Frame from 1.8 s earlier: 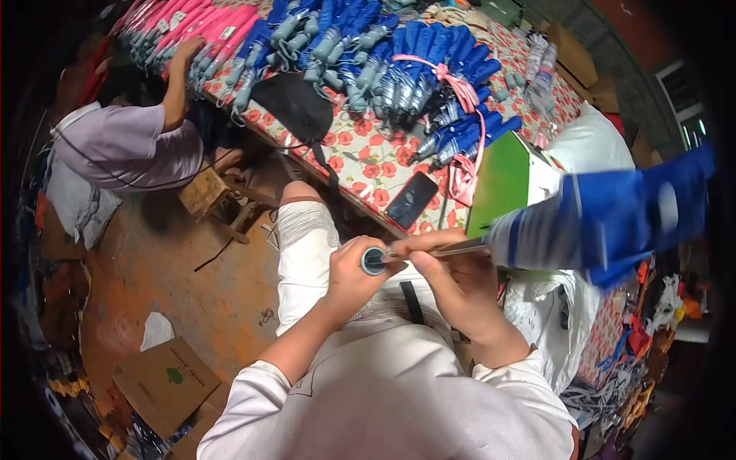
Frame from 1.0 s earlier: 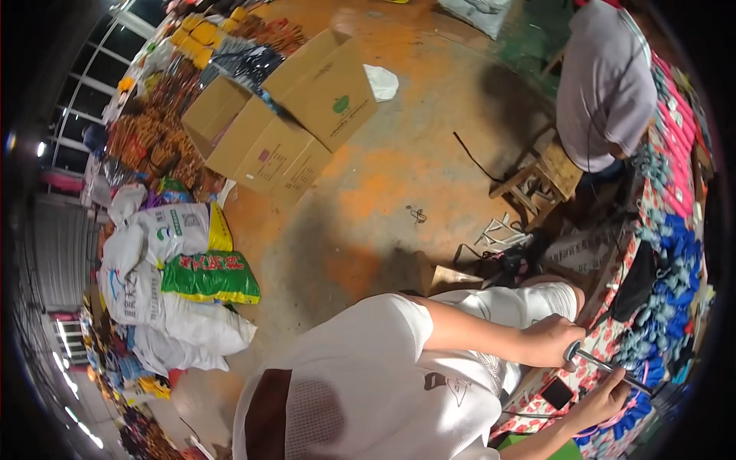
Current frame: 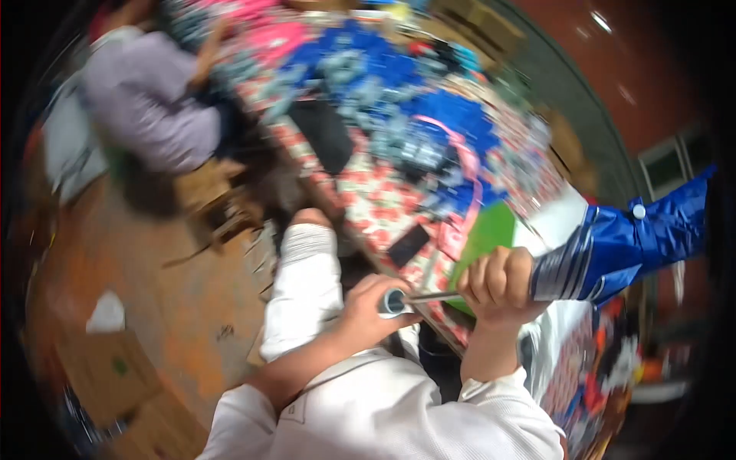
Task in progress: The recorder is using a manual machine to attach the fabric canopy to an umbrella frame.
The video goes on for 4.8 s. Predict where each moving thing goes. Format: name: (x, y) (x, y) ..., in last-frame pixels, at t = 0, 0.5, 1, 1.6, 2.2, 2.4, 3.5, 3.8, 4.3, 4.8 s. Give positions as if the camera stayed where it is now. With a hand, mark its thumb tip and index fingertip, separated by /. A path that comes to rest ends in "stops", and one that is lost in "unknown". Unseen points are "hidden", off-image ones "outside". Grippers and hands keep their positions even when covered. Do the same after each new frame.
blue folding umbrella: (604, 253) (690, 296) (681, 270) (519, 186) (507, 179) (509, 193) (522, 155) (427, 203) (408, 74) hidden
grey plastic umbrella handle: (392, 302) (579, 273) (566, 275) (382, 295) (368, 284) (360, 282) (375, 293) (365, 288) (372, 99) hidden
left hand: (414, 315)/(406, 291) (444, 340)/(457, 316) (432, 330)/(436, 313) (395, 319)/(392, 311) (375, 297)/(367, 292) (367, 284)/(357, 281) (385, 305)/(379, 294) (377, 302)/(373, 290) (388, 118)/(354, 87) (345, 274)/(348, 266)
right hand: (559, 281)/(522, 308) (689, 309)/(660, 307) (663, 268)/(647, 280) (474, 209)/(486, 232) (454, 206)/(473, 225) (453, 202)/(470, 224) (454, 198)/(440, 180) (369, 279)/(358, 264) (403, 315)/(397, 305) (496, 359)/(498, 361)

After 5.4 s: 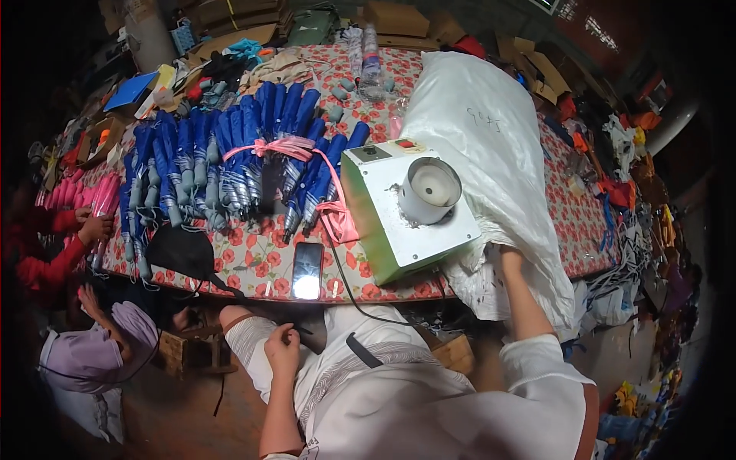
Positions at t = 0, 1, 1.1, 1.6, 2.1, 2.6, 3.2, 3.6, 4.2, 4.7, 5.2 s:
blue folding umbrella: (308, 178) (294, 183) (280, 191) (245, 262) (380, 213) (381, 257) (348, 257) (337, 229) (514, 196) (617, 58) (645, 88)
grey plastic umbrella handle: hidden (286, 377) (283, 378) (284, 357) (293, 370) (300, 363) (296, 363) (296, 357) (336, 337) (441, 176) (446, 239)
left hand: (292, 335)/(291, 328) (304, 373)/(289, 369) (300, 372)/(290, 371) (305, 352)/(293, 350) (315, 359)/(298, 359) (321, 355)/(305, 354) (313, 350)/(299, 353) (313, 347)/(296, 348) (366, 335)/(340, 319) (427, 374)/(426, 344) (382, 345)/(376, 325)
right hand: (495, 241)/(502, 232) (274, 216)/(287, 217) (264, 222)/(274, 223) (283, 332)/(280, 322) (388, 254)/(353, 302) (322, 336)/(313, 345) (282, 346)/(280, 341) (290, 355)/(288, 339) (461, 248)/(421, 314) (647, 75)/(593, 105) (631, 95)/(637, 143)

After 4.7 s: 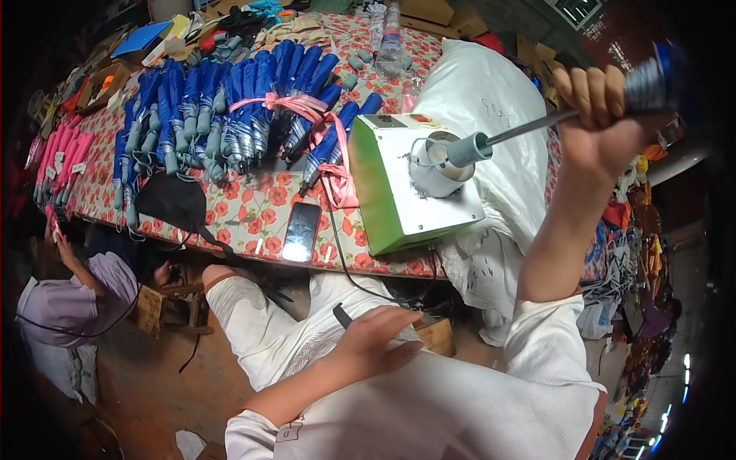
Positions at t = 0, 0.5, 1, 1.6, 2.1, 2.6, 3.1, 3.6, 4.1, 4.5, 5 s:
blue folding umbrella: (646, 87) (674, 121) (469, 100) (389, 107) (410, 105) (364, 127) (174, 107) hidden hidden hidden hidden
grey plastic umbrella handle: (469, 151) (469, 209) (349, 322) (321, 307) (316, 301) (314, 303) (180, 167) hidden hidden hidden hidden
grey plastic umbrella handle: hidden hidden hidden hidden hidden hidden hidden hidden hidden (501, 248) (277, 293)
left hand: (417, 352)/(421, 320) (378, 314)/(374, 293) (369, 334)/(363, 321) (345, 338)/(344, 328) (328, 301)/(319, 301) (326, 306)/(321, 302) (198, 167)/(187, 162) (259, 298)/(254, 288) (278, 301)/(274, 292) (289, 303)/(287, 295) (297, 305)/(283, 289)
right hand: (674, 106)/(622, 117) (658, 116)/(656, 159) (455, 147)/(431, 210) (394, 142)/(363, 221) (333, 168)/(308, 208) (299, 222)/(280, 231) (347, 325)/(341, 299) (486, 240)/(493, 243) (506, 212)/(489, 202) (489, 264)/(497, 265) (303, 303)/(302, 288)

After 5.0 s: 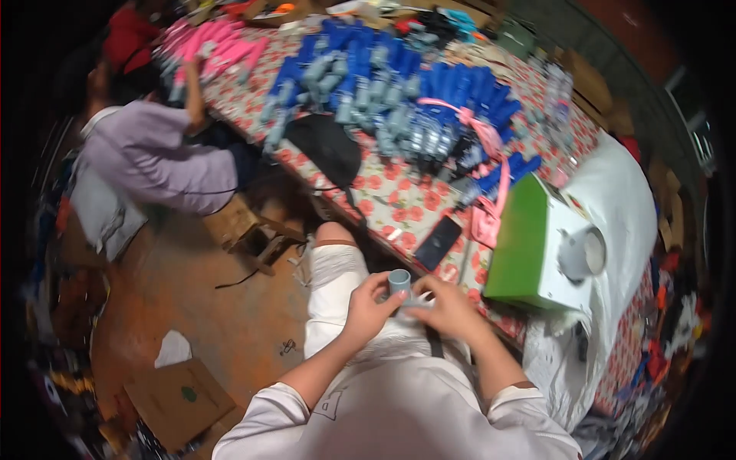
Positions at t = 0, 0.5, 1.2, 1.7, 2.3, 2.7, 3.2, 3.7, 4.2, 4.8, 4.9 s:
blue folding umbrella: (489, 182) (481, 198) (463, 233) (600, 194) (598, 227) (615, 243) (665, 307) hidden hidden (637, 243) (645, 240)
grey plastic umbrella handle: (399, 284) (358, 308) (388, 292) (385, 304) (399, 303) (405, 304) (470, 309) (619, 252) (581, 325) (451, 313) (445, 340)
left hand: (412, 304)/(408, 284) (375, 313)/(368, 305) (405, 297)/(393, 293) (401, 306)/(388, 298) (421, 306)/(408, 299) (428, 306)/(413, 298) (489, 323)/(483, 304) (494, 398)/(515, 368) (506, 342)/(513, 310) (457, 312)/(458, 304) (438, 368)/(444, 358)
right hand: (416, 305)/(423, 292) (428, 194)/(423, 196) (409, 288)/(404, 267) (525, 246)/(487, 274) (478, 274)/(465, 291) (457, 303)/(470, 275) (637, 323)/(595, 326) unknown

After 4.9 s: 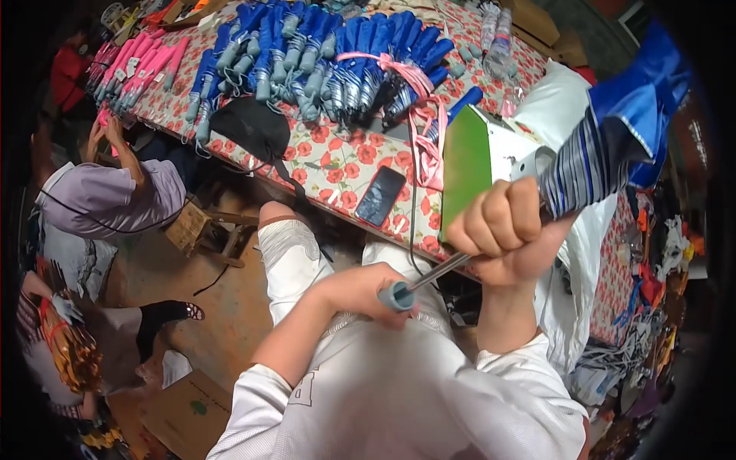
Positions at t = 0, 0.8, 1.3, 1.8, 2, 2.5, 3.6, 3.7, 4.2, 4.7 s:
blue folding umbrella: (604, 149) (584, 176) (534, 109) (349, 114) (276, 30) hidden hidden hidden hidden hidden
blue folding umbrella: hidden hidden hidden hidden hidden hidden hidden hidden (365, 114) (473, 94)
grey plastic umbrella handle: (397, 297) (371, 245) (381, 263) (335, 209) (263, 78) hidden hidden hidden hidden hidden
grey plastic umbrella handle: hidden hidden hidden hidden hidden hidden (352, 263) (316, 264) (306, 278) (350, 290)
left hand: (396, 328)/(401, 317) (392, 248)/(385, 242) (398, 269)/(391, 258) (360, 221)/(351, 215) (272, 80)/(249, 68) (334, 245)/(336, 238) (372, 279)/(369, 255) (338, 273)/(327, 252) (328, 276)/(318, 274) (373, 291)/(364, 284)
right hand: (583, 170)/(536, 240) (547, 199)/(486, 237) (468, 150)/(454, 181) (380, 285)/(379, 257) (391, 303)/(392, 276) (560, 262)/(577, 258) (360, 260)/(362, 272) (342, 208)/(353, 212) (355, 132)/(349, 145) (435, 133)/(410, 140)

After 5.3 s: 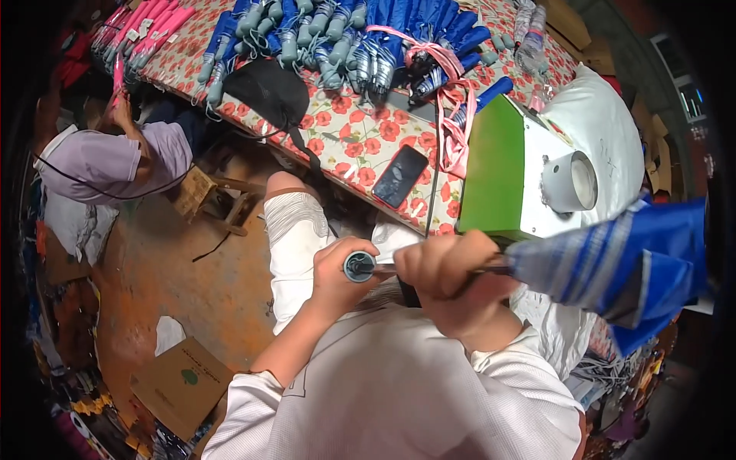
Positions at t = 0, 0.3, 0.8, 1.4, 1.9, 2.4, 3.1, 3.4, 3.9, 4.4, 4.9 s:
blue folding umbrella: (609, 267) (607, 218) (581, 204) (599, 153) hidden hidden (694, 184) (663, 172) (665, 168) (469, 119) outside
grey plastic umbrella handle: (359, 267) (363, 272) (360, 260) (393, 251) (498, 254) (598, 183) (459, 293) (421, 270) (425, 269) (397, 255) (239, 23)
left hand: (387, 269)/(374, 256) (388, 273)/(377, 261) (384, 261)/(373, 254) (420, 259)/(404, 248) (518, 286)/(513, 240) (505, 325)/(525, 287) (442, 289)/(461, 326) (428, 272)/(422, 243) (433, 281)/(431, 249) (424, 258)/(420, 239) (255, 40)/(238, 28)
right hand: (532, 291)/(452, 297) (520, 266)/(446, 274) (397, 253)/(405, 260) (575, 163)/(537, 156) unknown

